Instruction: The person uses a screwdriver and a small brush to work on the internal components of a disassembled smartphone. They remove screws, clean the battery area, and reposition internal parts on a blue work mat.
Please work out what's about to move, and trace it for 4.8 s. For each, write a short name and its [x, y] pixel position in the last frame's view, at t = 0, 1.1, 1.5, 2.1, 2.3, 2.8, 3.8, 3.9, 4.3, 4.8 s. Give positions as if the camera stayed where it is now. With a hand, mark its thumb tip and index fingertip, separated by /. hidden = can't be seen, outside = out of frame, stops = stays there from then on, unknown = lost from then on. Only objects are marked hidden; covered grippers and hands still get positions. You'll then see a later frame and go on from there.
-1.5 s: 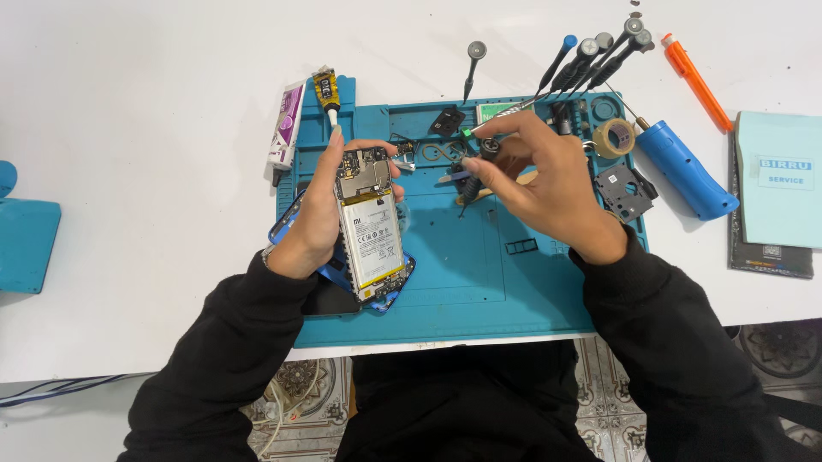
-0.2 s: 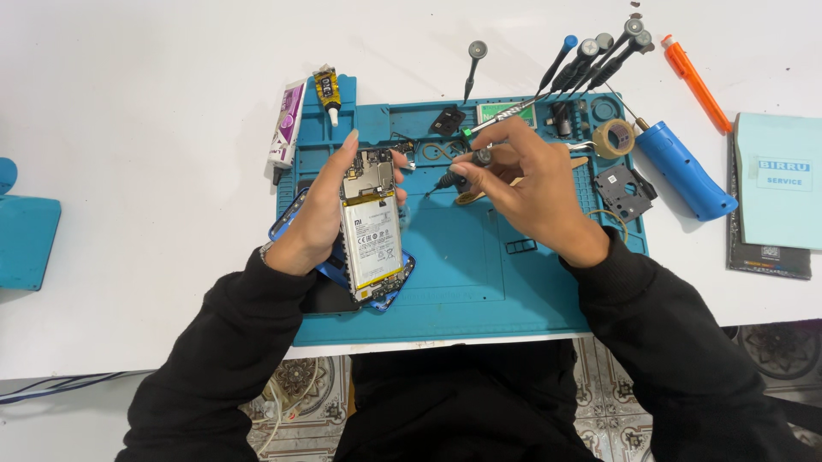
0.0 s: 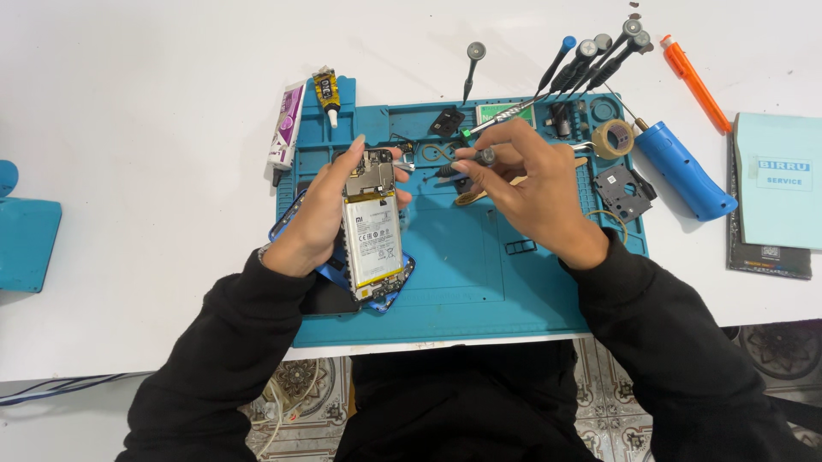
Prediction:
opened smartphone with exposed battery: [374, 225] [383, 246] [383, 247] [382, 248] [381, 249] [383, 250] [372, 240] stops
gray metal precision screwdriver: [462, 166] [450, 180] [452, 180] [449, 184] [439, 196] [441, 215] [461, 188] [467, 185] [457, 192] [463, 173]
left hand: [354, 141]/[400, 157] [379, 161]/[425, 179] [378, 160]/[424, 178] [377, 163]/[424, 179] [379, 162]/[427, 186] [378, 162]/[425, 187] [358, 148]/[403, 163] [355, 144]/[400, 163] [354, 145]/[406, 170] [361, 148]/[416, 169]
right hand: [464, 165]/[483, 148] [448, 188]/[457, 169] [450, 187]/[459, 167] [446, 193]/[455, 175] [442, 210]/[435, 190] [446, 227]/[435, 215] [452, 191]/[463, 171] [455, 187]/[468, 174] [447, 194]/[450, 183] [457, 176]/[466, 169]

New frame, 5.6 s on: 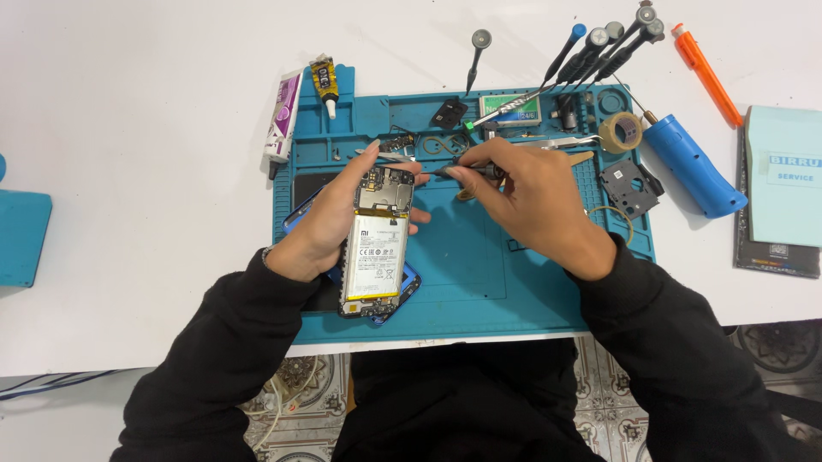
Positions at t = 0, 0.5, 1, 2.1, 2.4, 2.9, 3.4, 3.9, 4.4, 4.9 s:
opened smartphone with exposed battery: [378, 243] [378, 241] [377, 242] [355, 222] [360, 230] [368, 236] [371, 237] stops
gray metal precision screwdriver: [465, 171] [468, 166] [465, 170] [460, 187] [466, 174] [461, 173] [471, 179] [467, 170] [477, 163] [477, 159]
left hand: [370, 146]/[423, 166] [368, 145]/[423, 163] [369, 146]/[419, 160] [323, 123]/[385, 140] [347, 130]/[410, 153] [366, 135]/[425, 166] [369, 137]/[422, 166] [370, 140]/[426, 168] [374, 141]/[423, 159] [371, 138]/[430, 168]
right hand: [455, 176]/[466, 167] [460, 170]/[471, 160] [456, 175]/[468, 166] [447, 194]/[447, 181] [455, 177]/[458, 168] [451, 180]/[456, 167] [460, 177]/[468, 171] [462, 175]/[467, 164] [473, 159]/[478, 150] [475, 156]/[479, 148]

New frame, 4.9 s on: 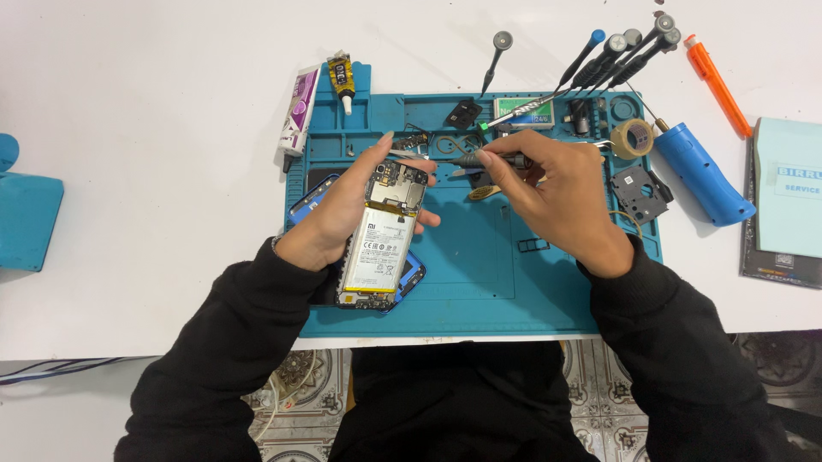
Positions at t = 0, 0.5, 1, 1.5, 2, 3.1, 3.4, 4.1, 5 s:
opened smartphone with exposed battery: [383, 235] [347, 221] [321, 184] [380, 198] [389, 207] [390, 206] [390, 206] [392, 205] [393, 215]
gray metal precision screwdriver: [485, 160] [484, 176] [489, 193] [484, 191] [500, 194] [447, 280] stops
thin blue pry tool: [475, 172] [475, 172] [475, 172] [475, 172] [475, 172] [475, 172] [501, 173] [507, 173] [497, 142]
black plastic motherboard cover: [489, 162] [489, 162] [489, 162] [489, 162] [489, 162] [489, 162] [490, 164] [503, 158] [505, 166]
left hand: [382, 136]/[438, 168] [334, 115]/[384, 126] [249, 98]/[334, 98] [326, 131]/[379, 115] [352, 137]/[397, 123] [343, 130]/[398, 127] [345, 130]/[400, 126] [344, 130]/[396, 126] [344, 128]/[415, 137]
right hand: [485, 158]/[489, 150] [471, 178]/[484, 169] [465, 199]/[477, 188] [466, 207]/[495, 184] [481, 198]/[523, 193] [509, 186]/[509, 173] [514, 173]/[517, 164] [507, 178]/[507, 137] [513, 153]/[516, 144]

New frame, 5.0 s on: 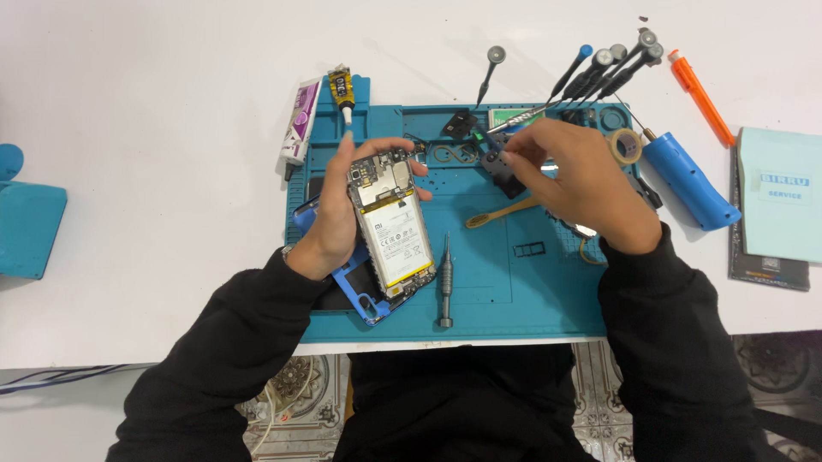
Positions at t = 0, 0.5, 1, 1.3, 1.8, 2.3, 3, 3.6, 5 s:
opened smartphone with exposed battery: [392, 223] [392, 228] [393, 229] [394, 229] [396, 231] [400, 236] stops
thin blue pry tool: [495, 149] [488, 152] [514, 144] [494, 159] [474, 168] [472, 172] [470, 174] [464, 168] [469, 174]
left hand: [344, 139]/[413, 148] [348, 147]/[410, 151] [352, 149]/[411, 153] [356, 147]/[412, 153] [358, 150]/[414, 155] [370, 157]/[421, 160] [374, 162]/[421, 163] stops
right hand: [508, 163]/[511, 155] [479, 170]/[496, 159] [508, 154]/[511, 149] [498, 166]/[490, 170] [480, 176]/[461, 163] [483, 177]/[469, 169] [482, 179]/[464, 174] [480, 166]/[464, 167] [479, 182]/[462, 179]

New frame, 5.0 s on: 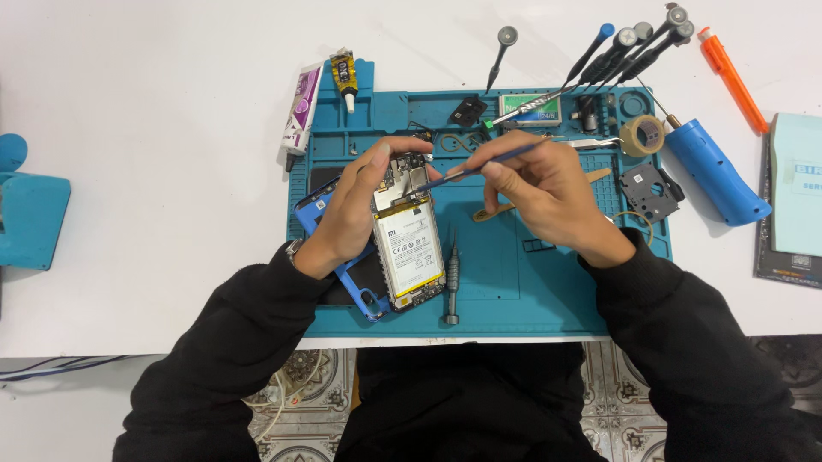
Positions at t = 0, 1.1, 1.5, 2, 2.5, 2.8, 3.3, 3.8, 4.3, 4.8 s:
opened smartphone with exposed battery: [407, 232] [408, 232] [407, 234] [405, 234] [407, 234] [396, 212] [389, 190] [348, 157] [334, 139] [343, 141]
gray metal precision screwdriver: [452, 280] [452, 280] [452, 280] [452, 280] [452, 280] [464, 279] [493, 280] stops
thin blue pry tool: [474, 169] [485, 162] [478, 155] [476, 153] [495, 145] [491, 155] [508, 143] [495, 113] [480, 143] [485, 159]
left hand: [380, 151]/[430, 150] [391, 154]/[432, 153] [394, 162]/[430, 156] [393, 161]/[428, 156] [396, 161]/[432, 154] [378, 159]/[393, 134] [423, 214]/[420, 146] [365, 151]/[350, 90] [358, 135]/[346, 77] [373, 143]/[355, 76]
right hand: [488, 171]/[471, 167] [498, 162]/[484, 162] [492, 148]/[478, 153] [486, 143]/[472, 154] [511, 128]/[497, 140] [509, 135]/[498, 145] [516, 127]/[509, 133] [525, 147]/[502, 141] [487, 157]/[477, 156] [477, 166]/[480, 167]

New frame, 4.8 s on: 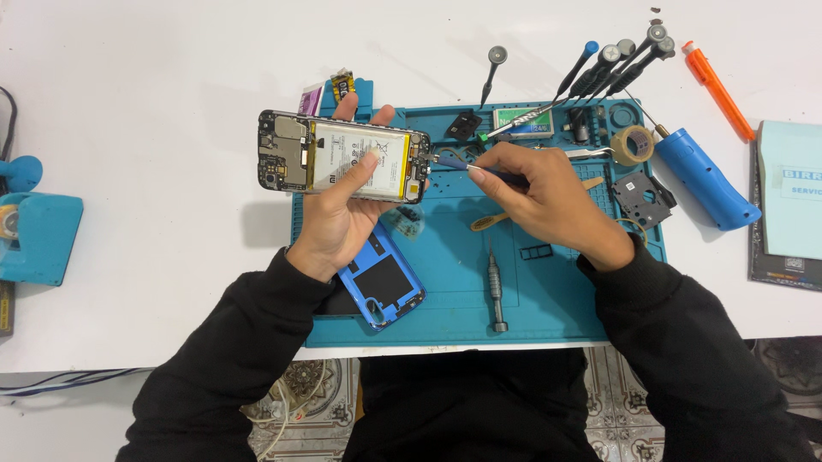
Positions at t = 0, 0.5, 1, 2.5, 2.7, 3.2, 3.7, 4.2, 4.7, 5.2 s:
opened smartphone with exposed battery: [344, 157] [346, 158] [348, 159] [403, 231] [409, 235] stops
thin blue pry tool: [483, 171] [483, 172] [483, 172] [452, 226] [455, 232] [455, 233] [455, 249] [454, 243] [455, 242] [449, 247]
left hand: [373, 157]/[356, 94] [377, 158]/[363, 99] [374, 157]/[366, 104] [417, 248]/[444, 210] [423, 258]/[447, 238] [427, 261]/[442, 224] [427, 255]/[444, 215] [422, 251]/[438, 230] [424, 253]/[444, 228] [421, 253]/[437, 228]
right hand: [475, 178]/[478, 179] [476, 178]/[480, 181] [476, 179]/[477, 176] [454, 242]/[426, 182] [454, 249]/[425, 198] [454, 256]/[431, 211] [454, 268]/[424, 225] [455, 259]/[427, 209] [455, 259]/[431, 208] [448, 262]/[434, 215]

